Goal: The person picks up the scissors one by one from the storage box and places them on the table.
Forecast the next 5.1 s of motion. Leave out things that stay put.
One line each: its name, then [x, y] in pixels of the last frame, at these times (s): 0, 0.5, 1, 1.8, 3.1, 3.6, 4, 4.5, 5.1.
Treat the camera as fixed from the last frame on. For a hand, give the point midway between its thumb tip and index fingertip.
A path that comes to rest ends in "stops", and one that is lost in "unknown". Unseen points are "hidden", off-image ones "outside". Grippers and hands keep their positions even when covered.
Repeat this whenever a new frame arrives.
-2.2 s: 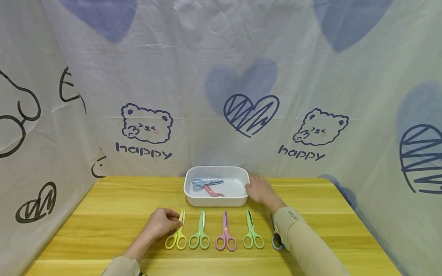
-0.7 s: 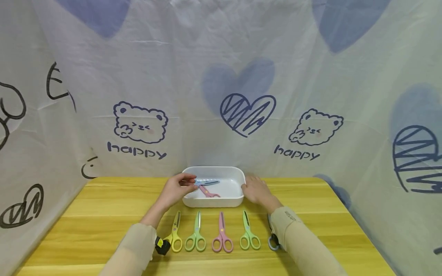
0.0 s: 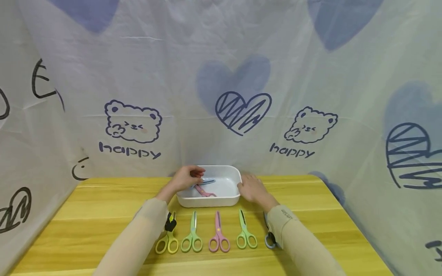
light blue scissors: [205, 182] [205, 182] [206, 180] [208, 182] [205, 180] [206, 178] [205, 177] [200, 175] [185, 181]
left hand: [203, 174] [206, 174] [205, 177] [205, 179] [209, 174] [208, 169] [206, 165] [201, 162] [187, 163]

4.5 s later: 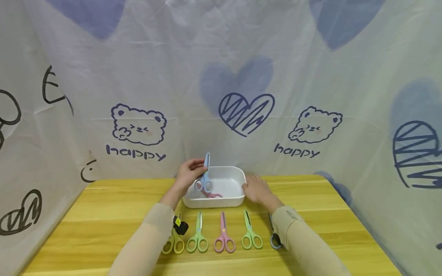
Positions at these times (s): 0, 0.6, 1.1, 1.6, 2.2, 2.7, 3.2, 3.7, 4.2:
light blue scissors: [204, 176] [191, 179] [182, 187] [169, 198] [152, 219] [145, 233] [146, 235] [148, 237] [149, 239]
left hand: [206, 163] [192, 164] [182, 170] [171, 180] [156, 197] [150, 210] [152, 213] [154, 217] [155, 218]

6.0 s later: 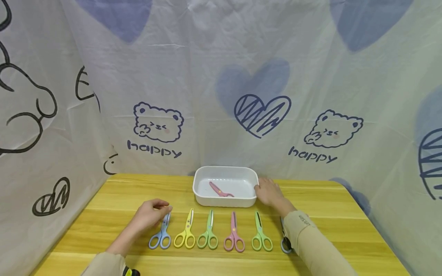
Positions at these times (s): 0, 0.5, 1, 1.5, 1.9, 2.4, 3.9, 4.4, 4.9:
light pink scissors: [221, 192] [221, 192] [221, 192] [221, 192] [221, 192] [221, 192] [227, 188] [226, 187] [222, 184]
left hand: [171, 203] [184, 181] [204, 172] [216, 175] [218, 177] [223, 180] [227, 187] [227, 182] [225, 175]

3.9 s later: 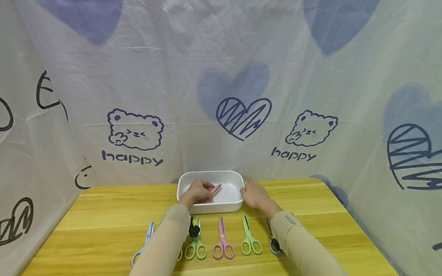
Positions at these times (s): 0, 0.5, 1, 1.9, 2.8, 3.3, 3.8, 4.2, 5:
light pink scissors: [213, 193] [212, 192] [208, 189] [200, 184] [187, 191] [172, 198] [154, 209] [141, 221] [119, 246]
left hand: [213, 191] [213, 186] [210, 180] [200, 171] [186, 176] [174, 182] [156, 192] [144, 202] [127, 223]

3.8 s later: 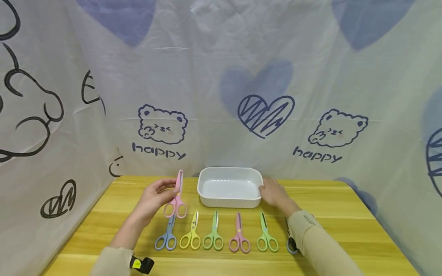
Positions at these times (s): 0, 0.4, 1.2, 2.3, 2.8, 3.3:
light pink scissors: [177, 199] [165, 209] [146, 229] [148, 232] stops
left hand: [179, 183] [168, 192] [153, 210] [154, 215] stops

